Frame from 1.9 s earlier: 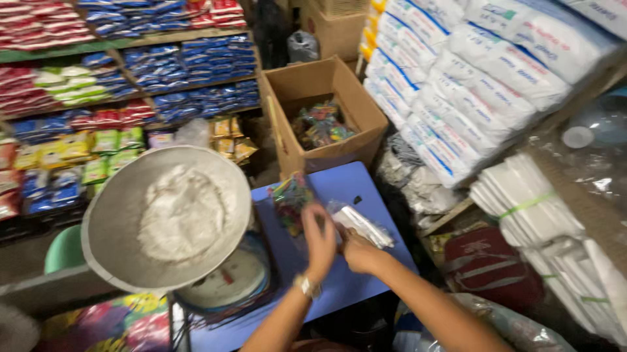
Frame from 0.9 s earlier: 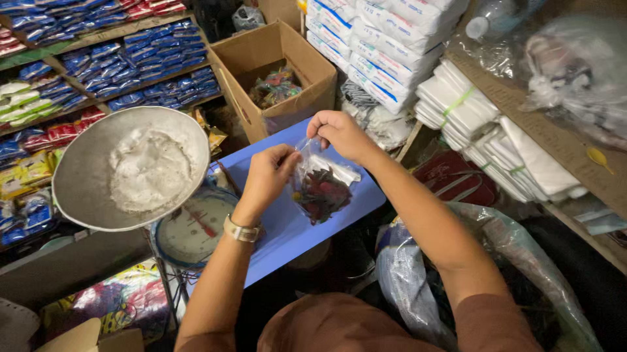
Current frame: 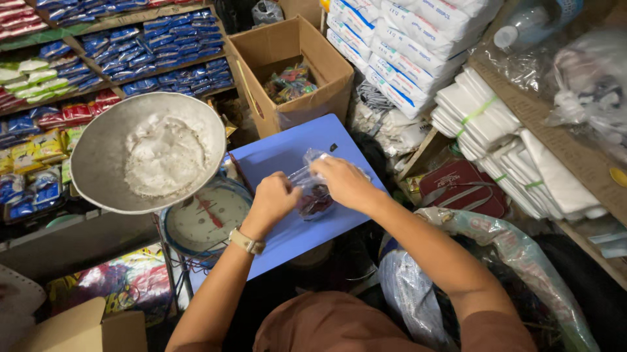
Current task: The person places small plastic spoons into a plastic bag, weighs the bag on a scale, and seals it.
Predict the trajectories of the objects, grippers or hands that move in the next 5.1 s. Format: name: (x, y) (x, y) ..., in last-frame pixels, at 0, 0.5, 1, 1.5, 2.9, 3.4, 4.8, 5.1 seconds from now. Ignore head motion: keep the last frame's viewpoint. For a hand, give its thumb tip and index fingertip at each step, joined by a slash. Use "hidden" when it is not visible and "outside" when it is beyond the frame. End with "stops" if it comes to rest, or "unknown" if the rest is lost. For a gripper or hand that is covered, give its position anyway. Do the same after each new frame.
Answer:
small clear plastic bag of colorful spoons: (312, 194) (307, 169) (108, 106) (158, 186) (463, 166) (547, 295) (497, 273) (497, 268)
left hand: (296, 186)/(288, 192) (272, 131)/(273, 126) (59, 70)/(69, 48) (139, 198)/(146, 180) (426, 109)/(481, 15) (526, 268)/(581, 269) (477, 249)/(514, 240) (476, 247)/(510, 237)
right hand: (326, 177)/(317, 175) (330, 112)/(306, 110) (172, 55)/(134, 56) (258, 220)/(245, 202) (458, 287)/(461, 285) (499, 325)/(501, 320) (487, 319)/(529, 315) (473, 309)/(514, 297)

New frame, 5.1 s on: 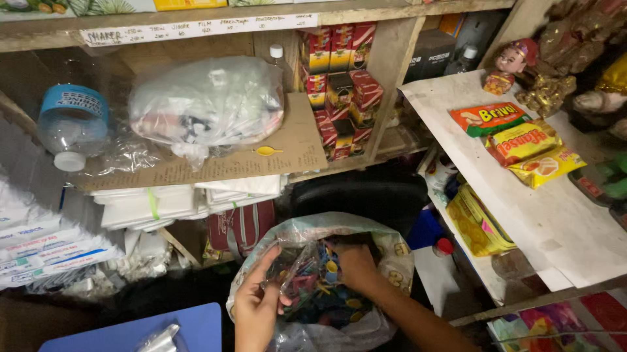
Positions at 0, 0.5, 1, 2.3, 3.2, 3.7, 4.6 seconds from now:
small clear plastic bag of colorful spoons: (297, 275) (294, 273) (295, 273) (296, 276) (292, 273) (292, 272) (331, 273)
large handful of colorful plastic spoons: hidden hidden hidden hidden hidden (341, 253) (373, 211)
left hand: (274, 284)/(275, 250) (273, 287)/(275, 253) (271, 289)/(272, 253) (275, 291)/(275, 253) (282, 285)/(273, 245) (281, 284)/(271, 244) (337, 281)/(322, 240)
right hand: (330, 281)/(329, 243) (334, 265)/(334, 244) (341, 277)/(341, 260) (331, 278)/(330, 263) (330, 285)/(324, 258) (347, 264)/(345, 241) (353, 214)/(358, 209)

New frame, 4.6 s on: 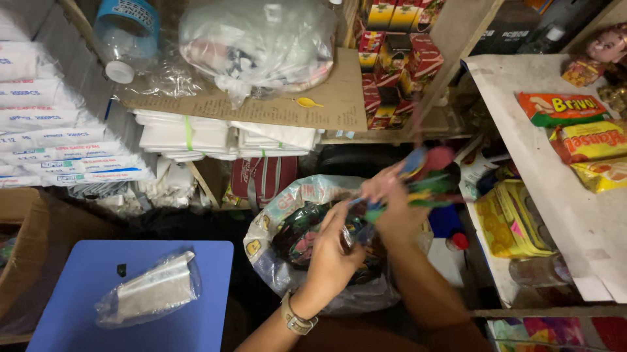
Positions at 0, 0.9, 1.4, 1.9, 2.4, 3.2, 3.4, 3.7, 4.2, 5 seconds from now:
small clear plastic bag of colorful spoons: (353, 235) (338, 232) (343, 235) (336, 234) (323, 227) (315, 231) (312, 229) (313, 228) (321, 227) (337, 226)
large handful of colorful plastic spoons: (411, 181) (342, 212) (348, 219) hidden hidden hidden hidden hidden hidden hidden
small bunch of blue and yellow plastic spoons: hidden hidden hidden hidden hidden hidden (361, 234) (365, 230) (393, 199) (329, 193)
left hand: (357, 243)/(350, 201) (346, 231)/(347, 197) (340, 235)/(345, 197) (324, 226)/(335, 193) (302, 228)/(318, 196) (296, 225)/(314, 188) (293, 223)/(309, 190) (294, 217)/(303, 182) (303, 219)/(311, 184) (335, 223)/(335, 197)
right hand: (388, 180)/(395, 176) (350, 234)/(340, 202) (364, 231)/(353, 215) (334, 219)/(325, 212) (371, 238)/(373, 228) (360, 247)/(354, 237) (368, 238)/(361, 225) (376, 229)/(368, 214) (406, 210)/(400, 194) (343, 204)/(337, 190)

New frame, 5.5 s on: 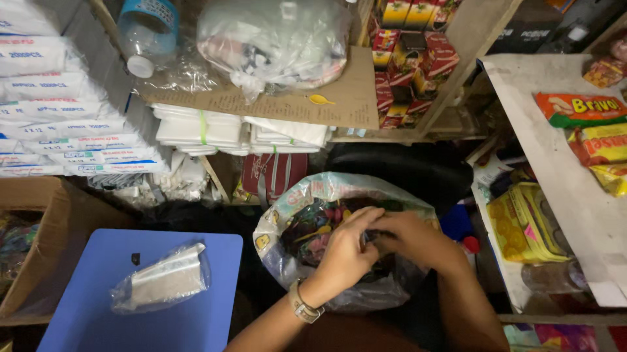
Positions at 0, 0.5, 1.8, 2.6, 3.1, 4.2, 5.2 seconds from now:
small clear plastic bag of colorful spoons: (375, 249) (344, 230) hidden outside outside outside outside
left hand: (368, 245)/(378, 206) (321, 230)/(335, 201) unknown
right hand: (375, 249)/(362, 228) (367, 205)/(355, 201) (286, 245)/(276, 246) (315, 281)/(305, 279) (318, 285)/(309, 285) outside outside

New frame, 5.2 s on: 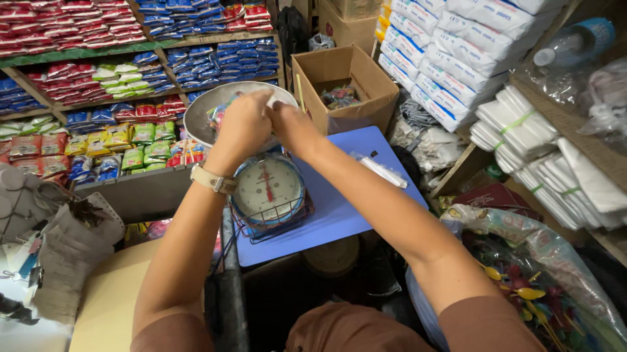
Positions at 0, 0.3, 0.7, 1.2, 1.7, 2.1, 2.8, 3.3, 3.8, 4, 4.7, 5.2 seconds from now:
small clear plastic bag of colorful spoons: (230, 115) (235, 119) (245, 117) (245, 120) (246, 118) (245, 119) (246, 119) (248, 120) (251, 123) (252, 120) (247, 115) (247, 124)
small bunch of mostly red plastic spoons: hidden hidden (284, 125) (283, 127) (297, 121) (307, 113) (302, 110) (320, 93) (542, 233) (535, 293) hidden hidden
left hand: (262, 111)/(272, 92) (258, 114)/(264, 89) (254, 123)/(264, 105) (267, 131)/(278, 116) (256, 134)/(267, 118) (256, 137)/(271, 119) (295, 149)/(274, 121) (298, 143)/(286, 133) (291, 157)/(270, 131) (293, 152)/(269, 126) (290, 141)/(283, 134) (261, 122)/(268, 117)
right hand: (268, 126)/(268, 114) (267, 117)/(259, 116) (300, 126)/(285, 120) (297, 128)/(281, 122) (305, 124)/(297, 118) (320, 115)/(314, 113) (313, 109)/(306, 109) (335, 94)/(329, 90) (563, 233)/(547, 229) (541, 304)/(533, 298) (263, 216)/(259, 211) (241, 220)/(254, 220)

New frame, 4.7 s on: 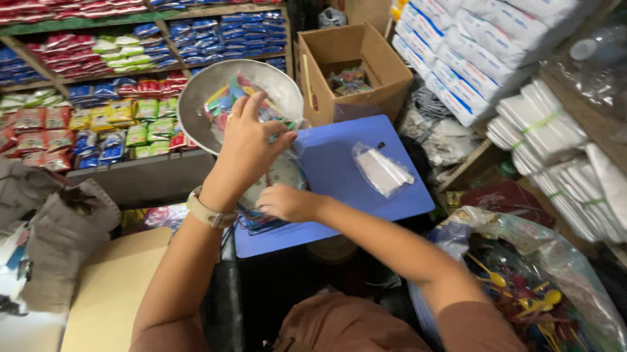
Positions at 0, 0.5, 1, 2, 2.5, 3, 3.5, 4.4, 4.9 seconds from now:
small clear plastic bag of colorful spoons: (245, 108) (246, 115) (251, 49) (327, 190) (587, 300) (576, 312) (567, 300) (538, 318) (608, 331)
left hand: (292, 139)/(285, 130) (261, 114)/(269, 108) outside (282, 141)/(292, 143) (569, 255)/(608, 274) (536, 307)/(544, 289) (528, 271)/(534, 261) (531, 306)/(548, 310) outside
right hand: (262, 213)/(258, 207) (240, 212)/(254, 211) (241, 208)/(245, 205) (340, 201)/(339, 196) (619, 332)/(618, 315) (602, 331)/(613, 334) (599, 336)/(616, 345) (572, 313)/(576, 310) outside/(610, 339)

